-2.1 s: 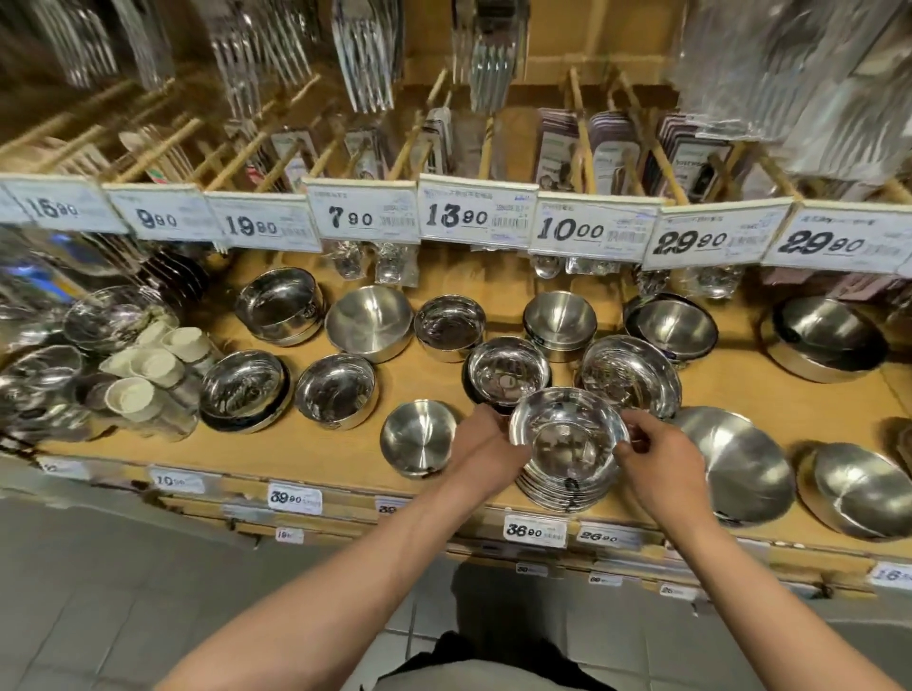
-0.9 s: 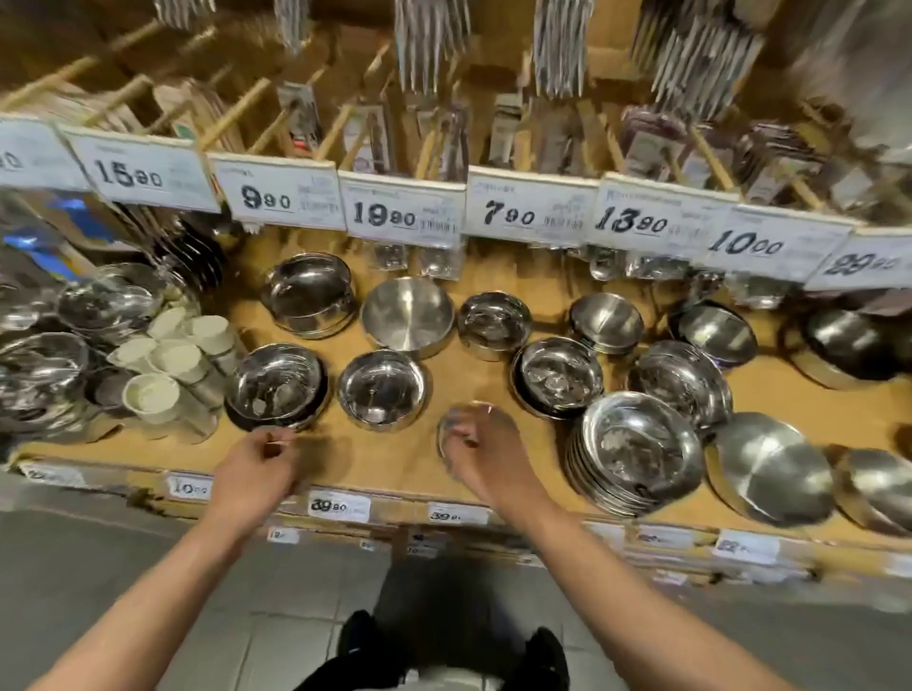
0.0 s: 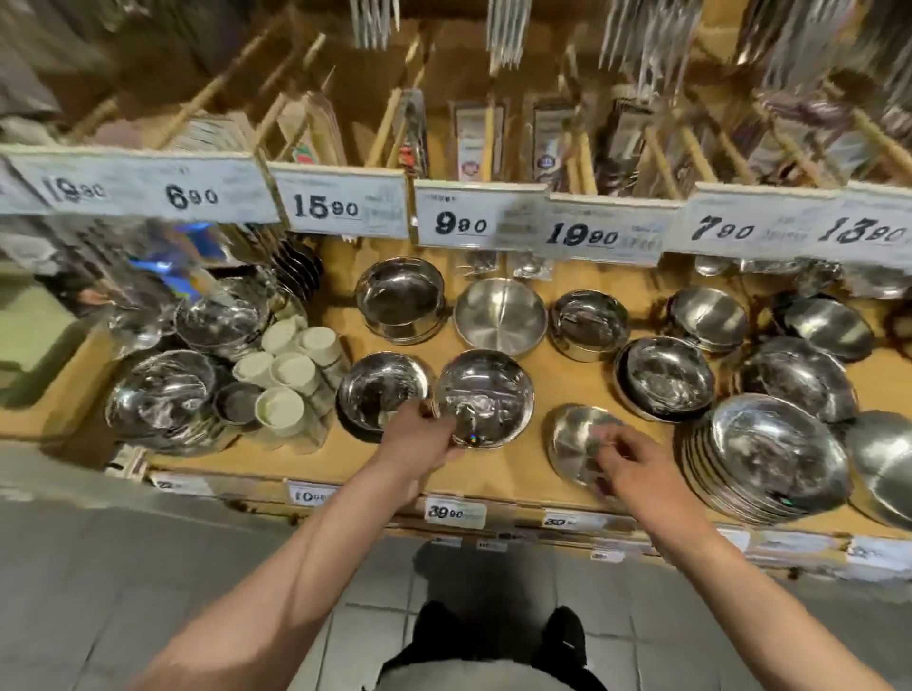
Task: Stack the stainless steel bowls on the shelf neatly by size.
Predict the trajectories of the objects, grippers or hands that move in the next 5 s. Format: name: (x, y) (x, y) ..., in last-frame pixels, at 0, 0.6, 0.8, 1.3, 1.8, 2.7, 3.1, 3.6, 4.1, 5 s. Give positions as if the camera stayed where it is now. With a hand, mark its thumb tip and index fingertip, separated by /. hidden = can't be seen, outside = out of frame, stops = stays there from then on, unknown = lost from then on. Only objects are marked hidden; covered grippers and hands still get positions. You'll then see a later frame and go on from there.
polished steel bowl with 316L sticker: (484, 399) (260, 444) (263, 450) (373, 387) (767, 434) outside (868, 391) (693, 501) (469, 466) (565, 416)
polished steel bowl with 316L sticker: (383, 390) (383, 393) (384, 397) (522, 374) outside outside outside outside (708, 416) (605, 450)
left hand: (457, 420)/(446, 401) (240, 484)/(246, 467) (237, 489)/(240, 472) (351, 422)/(345, 404) (726, 469)/(747, 474) outside (910, 440)/outside (720, 584)/(754, 588) (462, 519)/(461, 512) (542, 433)/(539, 429)
right hand: (597, 445)/(581, 436) (404, 403)/(428, 383) (413, 391)/(427, 380) (552, 386)/(556, 370) outside outside outside outside (759, 447)/(751, 424) (626, 436)/(619, 426)

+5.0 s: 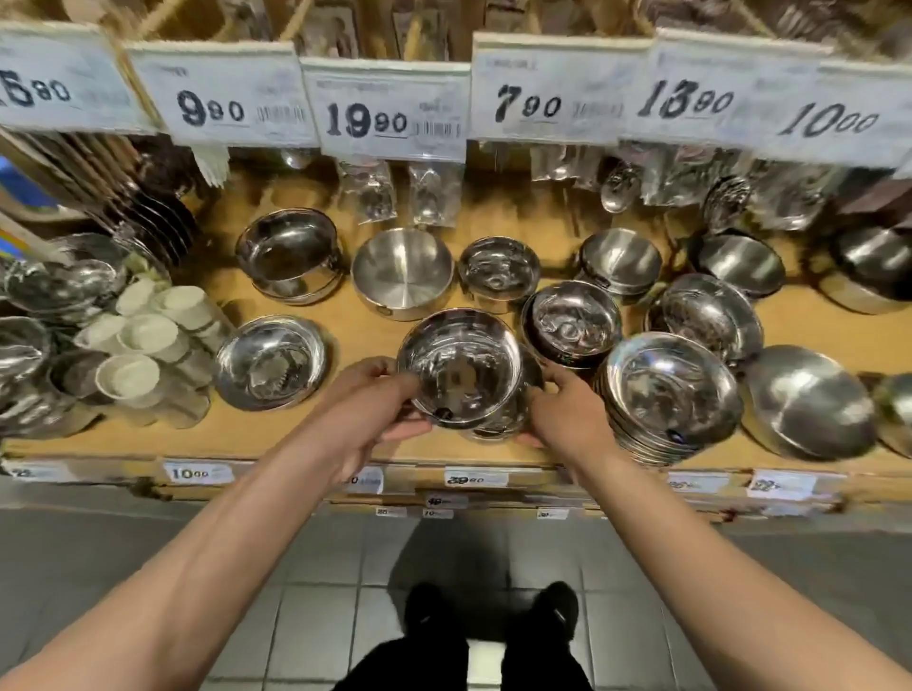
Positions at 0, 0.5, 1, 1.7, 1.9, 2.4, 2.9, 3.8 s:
polished steel bowl with 316L sticker: (510, 403) (461, 412) stops
left hand: (423, 384)/(422, 382) (417, 368)/(410, 364) (423, 374)/(419, 353) (415, 361)/(409, 358) (418, 361)/(408, 357) (419, 366)/(407, 363) (409, 356)/(435, 370) (402, 354)/(423, 358)
right hand: (524, 386)/(520, 377) (486, 399)/(493, 390) (494, 378)/(497, 386) (502, 345)/(495, 345) (502, 340)/(489, 345) (512, 338)/(520, 353) (508, 350)/(499, 374) (502, 337)/(481, 347)

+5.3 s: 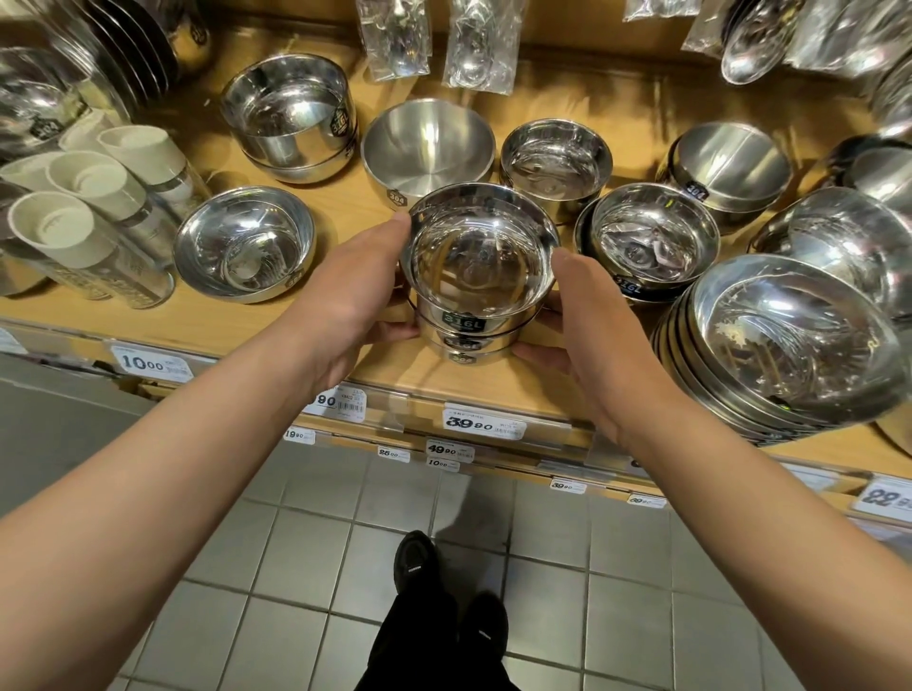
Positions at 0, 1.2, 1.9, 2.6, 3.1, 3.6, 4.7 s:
polished steel bowl with 316L sticker: (479, 258) (474, 284) stops
polished steel bowl with 316L sticker: (653, 235) (653, 235) (683, 219) (659, 214) (609, 83) (324, 138) (425, 60)
polished steel bowl with 316L sticker: (556, 165) (556, 165) (556, 165) (556, 165) (556, 165) (556, 165) (664, 108)
left hand: (400, 208)/(436, 234) (602, 235)/(620, 237) (650, 230)/(636, 208) (619, 212)/(592, 207) (544, 129)/(533, 123) (285, 233)/(286, 182) (351, 156)/(366, 115)
right hand: (550, 251)/(519, 255) outside outside outside outside (619, 159)/(615, 183) (726, 121)/(710, 134)

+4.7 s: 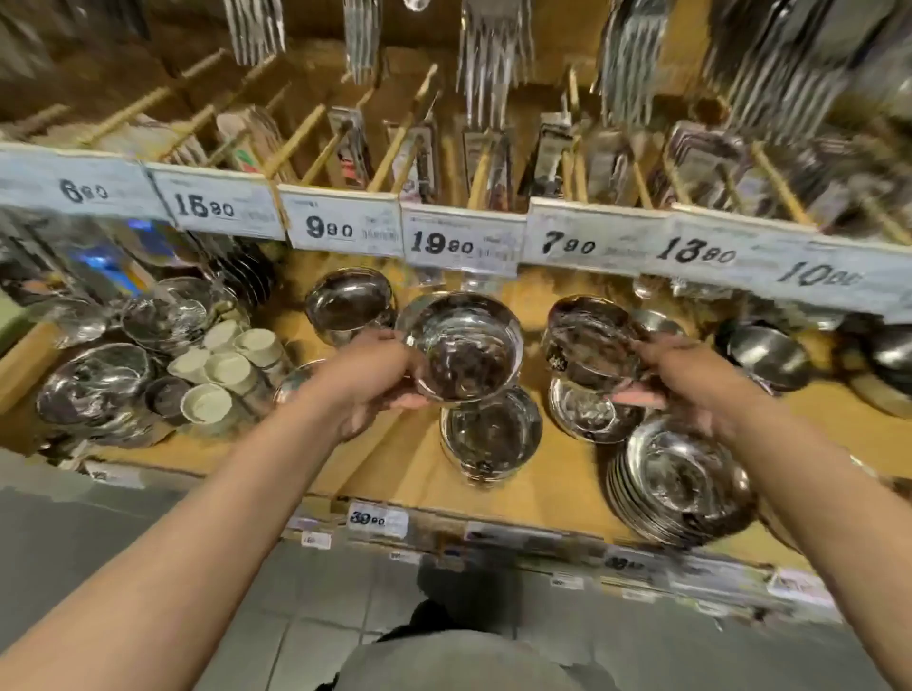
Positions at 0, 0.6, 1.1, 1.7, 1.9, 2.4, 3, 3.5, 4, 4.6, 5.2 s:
small brushed steel bowl: hidden (486, 484) (486, 484) (486, 484) (486, 484) (486, 484) (486, 484) (486, 484) (486, 484) (493, 455) (492, 448)
polished steel bowl with 316L sticker: (489, 469) (489, 469) (489, 469) (489, 469) (489, 469) (489, 469) (489, 469) (489, 469) (489, 469) (492, 439) (492, 436)
polished steel bowl with 316L sticker: (465, 346) (489, 387) (489, 406) (481, 437) (490, 446) (490, 446) (490, 446) (490, 446) (490, 446) (498, 415) (497, 413)
polished steel bowl with 316L sticker: (594, 343) (643, 375) (589, 382) (529, 381) (515, 384) (490, 381) (492, 392) (495, 391) (493, 388) (503, 364) (502, 359)
left hand: (419, 382)/(429, 362) (454, 409)/(451, 362) (465, 411)/(463, 374) (461, 402)/(441, 369) (425, 348)/(431, 372) (440, 370)/(443, 381) (443, 394)/(441, 407) (443, 382)/(436, 396) (432, 404)/(463, 419) (448, 377)/(477, 388) (453, 377)/(473, 383)
right hand: (629, 353)/(622, 356) (685, 409)/(685, 378) (631, 399)/(616, 384) (568, 380)/(566, 373) (555, 375)/(552, 373) (530, 381)/(525, 355) (536, 380)/(538, 368) (535, 389)/(542, 377) (552, 417)/(519, 421) (543, 381)/(519, 384) (544, 375)/(520, 384)

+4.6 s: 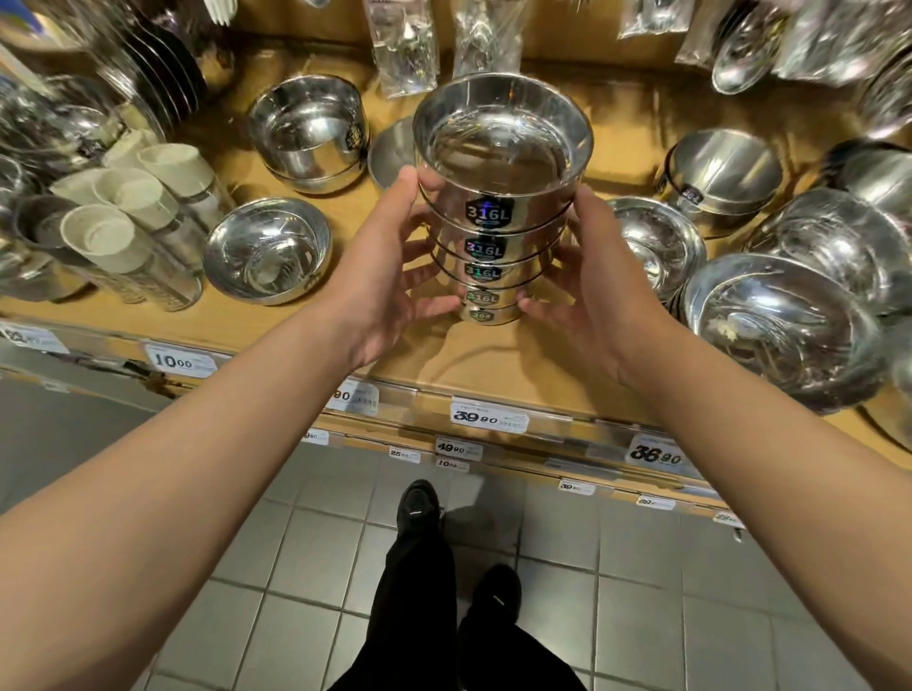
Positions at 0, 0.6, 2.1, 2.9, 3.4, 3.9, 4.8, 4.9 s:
small brushed steel bowl: (489, 312) (488, 305) hidden (487, 289) stops
polished steel bowl with 316L sticker: (490, 271) (489, 264) (487, 241) stops
polished steel bowl with 316L sticker: (489, 295) (488, 288) (485, 266) stops
polished steel bowl with 316L sticker: (493, 244) (492, 240) (491, 213) stops
shallow wide-rimmed steel dish: (653, 249) (653, 249) (653, 249) (653, 249) (653, 249) (684, 189) (462, 232) (276, 251)
left hand: (416, 173)/(464, 203) (428, 182)/(458, 194) (519, 295)/(537, 308) (613, 297)/(615, 302) (616, 275)/(583, 303) (657, 222)/(653, 234) (362, 366)/(383, 332) (182, 390)/(192, 359)
right hand: (564, 183)/(527, 195) (565, 175)/(526, 180) (864, 344)/(818, 361) outside outside outside (729, 284)/(727, 281) (632, 297)/(617, 299)

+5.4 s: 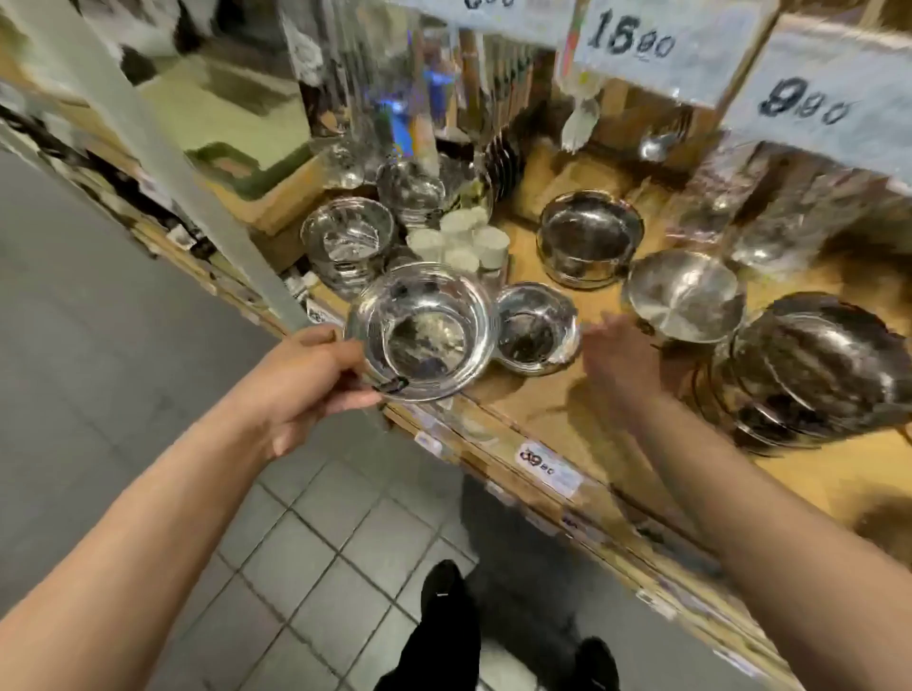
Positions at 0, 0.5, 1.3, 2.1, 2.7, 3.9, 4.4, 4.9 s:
shallow wide-rimmed steel dish: (423, 332) (444, 340) (559, 350) (904, 452) outside outside outside outside
shallow wide-rimmed steel dish: (533, 328) (533, 347) (606, 386) (851, 545) outside outside outside outside
left hand: (366, 365)/(369, 356) (394, 364)/(401, 355) (515, 376)/(516, 318) (808, 452)/(826, 382) outside outside outside outside
right hand: (589, 324)/(594, 322) (546, 373)/(560, 360) (597, 411)/(608, 387) outside outside outside outside outside

